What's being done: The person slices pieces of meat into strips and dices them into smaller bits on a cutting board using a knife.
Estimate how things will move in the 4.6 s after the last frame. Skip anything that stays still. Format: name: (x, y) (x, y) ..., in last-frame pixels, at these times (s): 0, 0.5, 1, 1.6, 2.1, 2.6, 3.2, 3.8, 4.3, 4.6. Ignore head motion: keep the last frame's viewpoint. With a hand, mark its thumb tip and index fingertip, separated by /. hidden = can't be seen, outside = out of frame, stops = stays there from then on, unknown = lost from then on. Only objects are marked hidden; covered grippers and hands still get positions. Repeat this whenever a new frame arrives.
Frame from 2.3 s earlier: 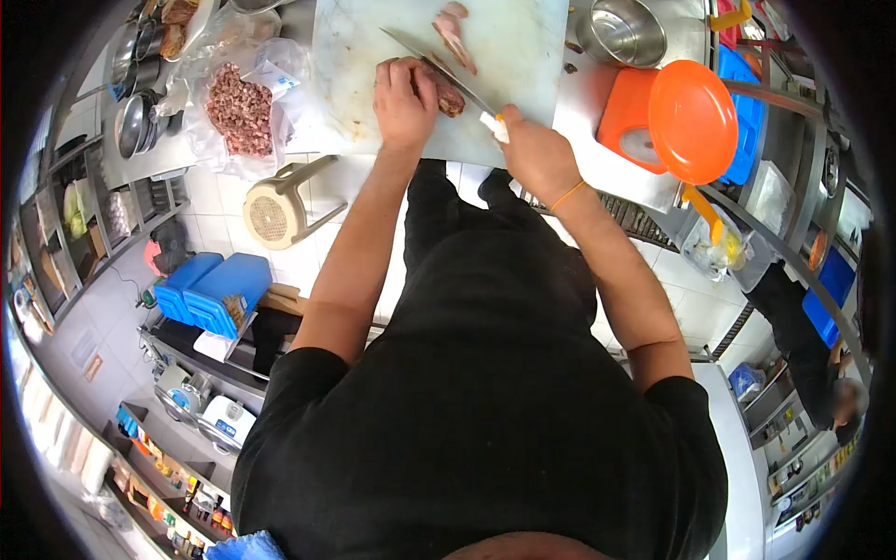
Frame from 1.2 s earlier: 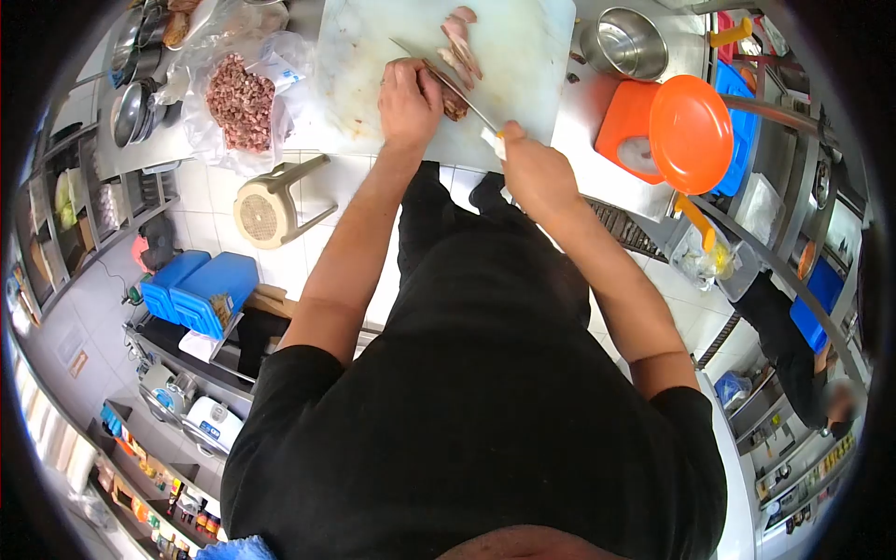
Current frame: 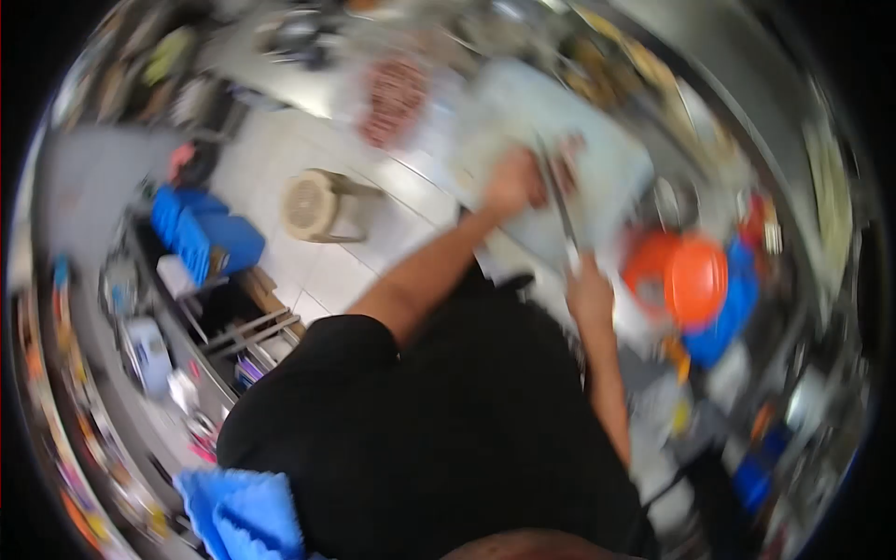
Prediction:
white-handled kitchen knife: (561, 210) (561, 223) (560, 213) (556, 216) (551, 204) (557, 220) (550, 215) (542, 188) (554, 215) (551, 213)
browned chunk of meat: (538, 179) (541, 191) (541, 191) (541, 191) (542, 191) (541, 193) (539, 192) (538, 189) (546, 213) (547, 217)
left hand: (540, 184)/(534, 185) (535, 164)/(535, 160) (534, 165)/(535, 161) (534, 166)/(535, 162) (535, 166)/(536, 162) (532, 168)/(532, 163) (532, 168)/(533, 162) (534, 172)/(536, 162) (534, 177)/(536, 169) (537, 216)/(548, 205)
right hand: (566, 267)/(579, 254) (570, 285)/(584, 281) (576, 272)/(582, 266) (569, 275)/(574, 272) (559, 255)/(568, 253) (562, 279)/(577, 277) (556, 274)/(570, 271) (548, 246)/(557, 243) (556, 274)/(571, 273) (554, 273)/(569, 272)

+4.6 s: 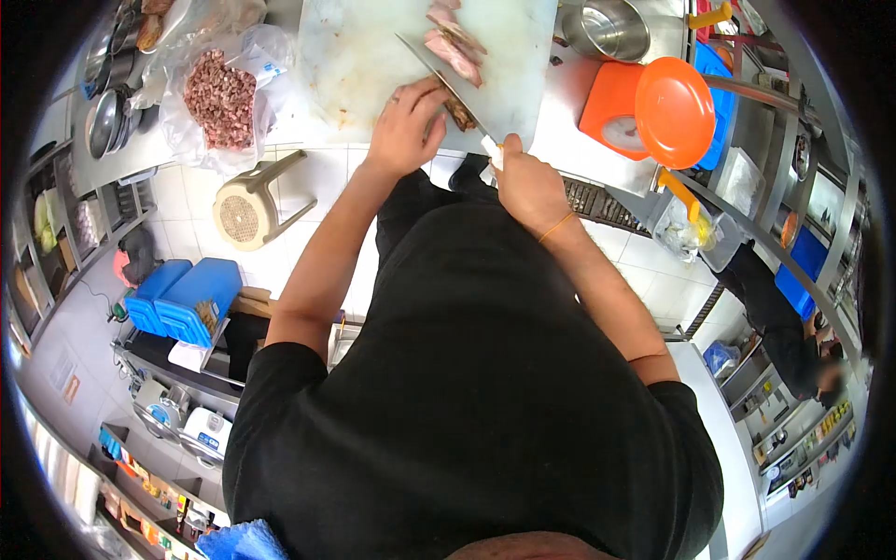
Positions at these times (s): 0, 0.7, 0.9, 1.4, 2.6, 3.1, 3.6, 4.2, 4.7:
white-handled kitchen knife: (456, 99) (436, 72) (440, 71) (500, 70) (461, 132) (457, 117) (459, 125) (449, 124) (442, 125)
browned chunk of meat: (455, 106) (448, 104) (454, 106) (444, 108) (411, 95) stops
left hand: (440, 114)/(445, 96) (449, 117)/(446, 91) (449, 122)/(452, 98) (428, 115)/(438, 105) (396, 100)/(383, 77) (395, 93)/(379, 77) (395, 93)/(383, 77) stops
right hand: (496, 165)/(513, 154) (479, 132)/(488, 126) (482, 131)/(497, 117) (528, 133)/(548, 120) (501, 187)/(520, 170) (507, 176)/(527, 158) (506, 182)/(525, 166) (492, 184)/(514, 169) (482, 187)/(506, 174)

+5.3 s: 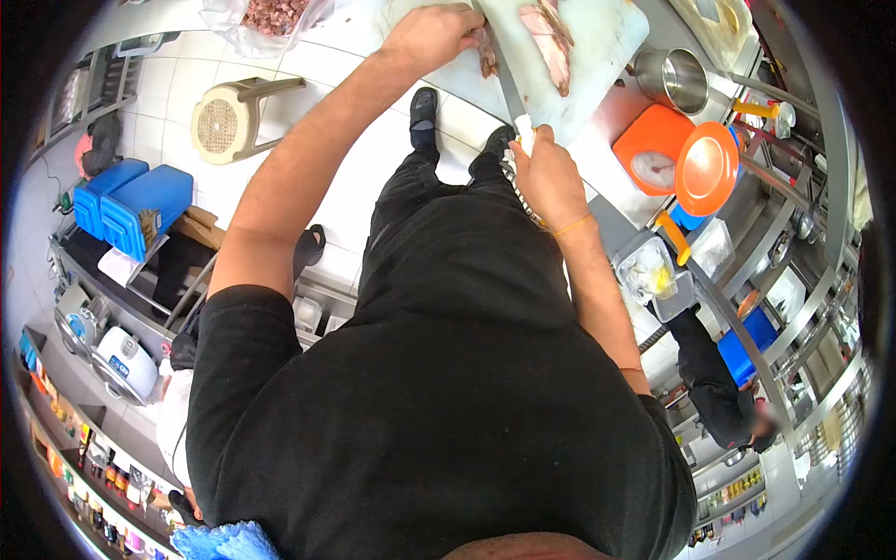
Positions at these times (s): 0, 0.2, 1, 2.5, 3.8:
white-handled kitchen knife: (508, 84) (512, 95) (499, 82) (542, 69) (557, 100)
browned chunk of meat: (484, 50) (485, 53) (481, 51) (491, 46) (504, 45)
left hand: (478, 41)/(473, 33) (477, 42)/(473, 32) (480, 45)/(477, 31) (479, 60)/(478, 26) (507, 46)/(477, 15)
right hand: (515, 146)/(539, 145) (520, 164)/(545, 161) (500, 141)/(526, 142) (547, 138)/(570, 132) (579, 156)/(594, 141)

